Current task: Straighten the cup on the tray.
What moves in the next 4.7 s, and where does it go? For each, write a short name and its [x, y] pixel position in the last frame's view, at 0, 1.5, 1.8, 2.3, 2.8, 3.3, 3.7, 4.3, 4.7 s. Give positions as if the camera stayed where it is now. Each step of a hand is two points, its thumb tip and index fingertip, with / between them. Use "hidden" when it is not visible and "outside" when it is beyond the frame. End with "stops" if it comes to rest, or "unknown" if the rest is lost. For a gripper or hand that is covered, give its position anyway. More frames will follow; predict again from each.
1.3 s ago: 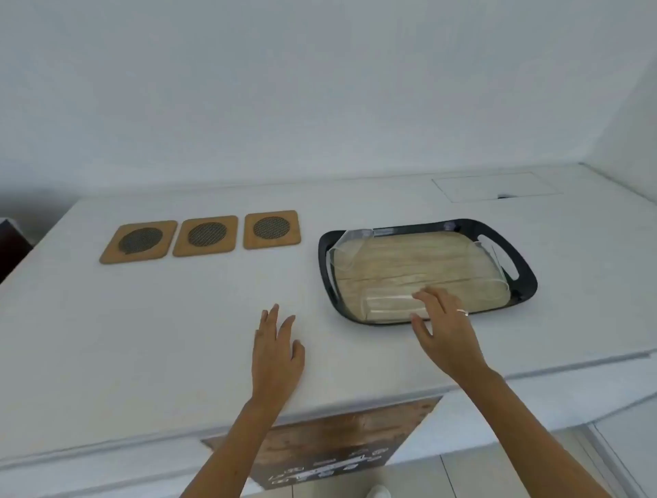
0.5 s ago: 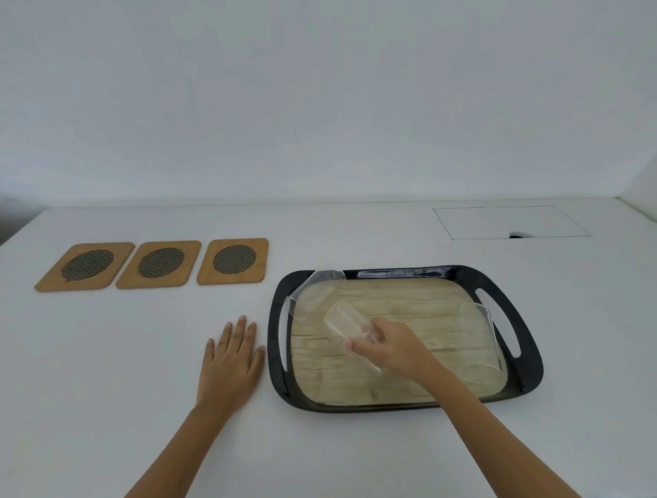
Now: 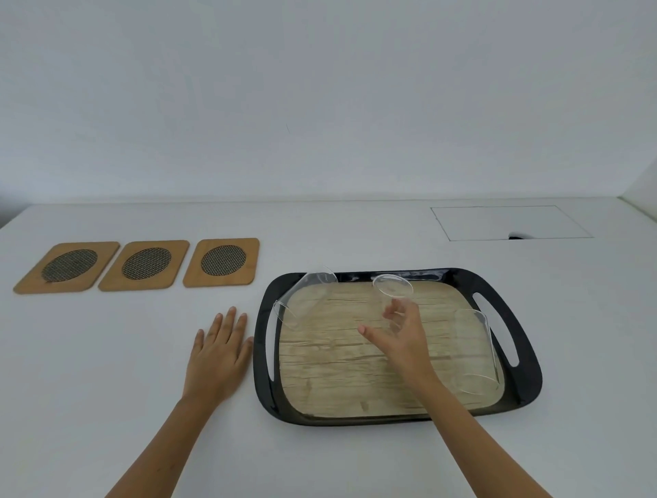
clear drinking glass: [472, 350] [472, 350] [458, 321] [457, 305] stops
clear drinking glass: [306, 296] [306, 296] [306, 296] [306, 296] [306, 296] [306, 296] [306, 295] [308, 286] [322, 300]
right hand: [358, 329]/[384, 306] [443, 343]/[477, 346] [437, 323]/[465, 323] [425, 318]/[462, 297] [426, 319]/[471, 297] [429, 237]/[452, 232] [296, 271]/[334, 276] [284, 281]/[306, 291] [294, 319]/[323, 298]

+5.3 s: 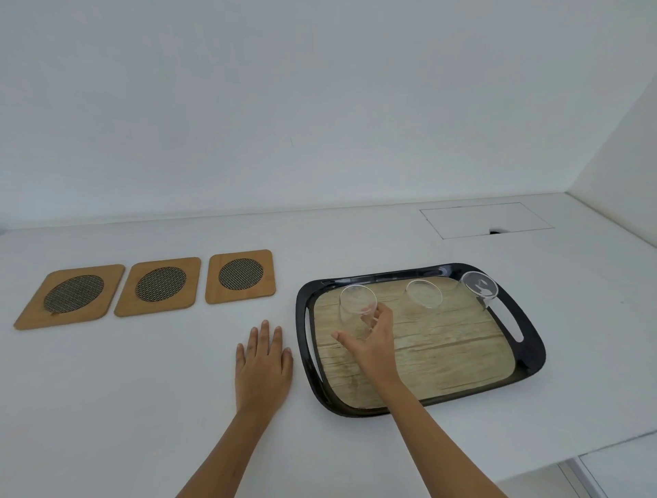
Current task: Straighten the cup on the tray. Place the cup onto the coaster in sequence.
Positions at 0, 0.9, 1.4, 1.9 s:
clear drinking glass: [419, 304] [420, 302] [435, 268] [240, 305]
left hand: [285, 352]/[275, 334] [289, 353]/[276, 333] [274, 342]/[274, 331] [241, 334]/[237, 302]
right hand: [331, 335]/[363, 307] [397, 318]/[424, 299] [411, 281]/[442, 248] [215, 335]/[247, 290]

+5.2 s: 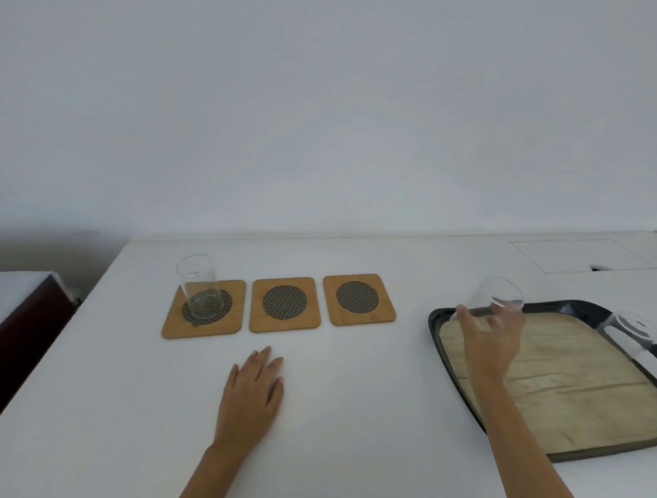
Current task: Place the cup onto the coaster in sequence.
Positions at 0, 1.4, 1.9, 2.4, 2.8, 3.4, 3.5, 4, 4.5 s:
clear drinking glass: [625, 335] [625, 335] [625, 335] [633, 337] [638, 338] [595, 309] [568, 294] [381, 267] [364, 272]
clear drinking glass: [491, 306] [285, 279] stops
left hand: [277, 382]/[278, 365] [275, 379]/[279, 358] [275, 377]/[275, 352] [274, 377]/[270, 348] [277, 384]/[270, 356] [286, 383]/[272, 359] [286, 383]/[272, 361] [284, 386]/[275, 368] [282, 384]/[274, 368]
right hand: [461, 305]/[492, 303] [265, 297]/[293, 268] [373, 301]/[385, 283] [597, 311]/[629, 291] [608, 333]/outside [566, 305]/[590, 304] [534, 289]/[560, 283] [365, 268]/[385, 254] [348, 273]/[370, 260]

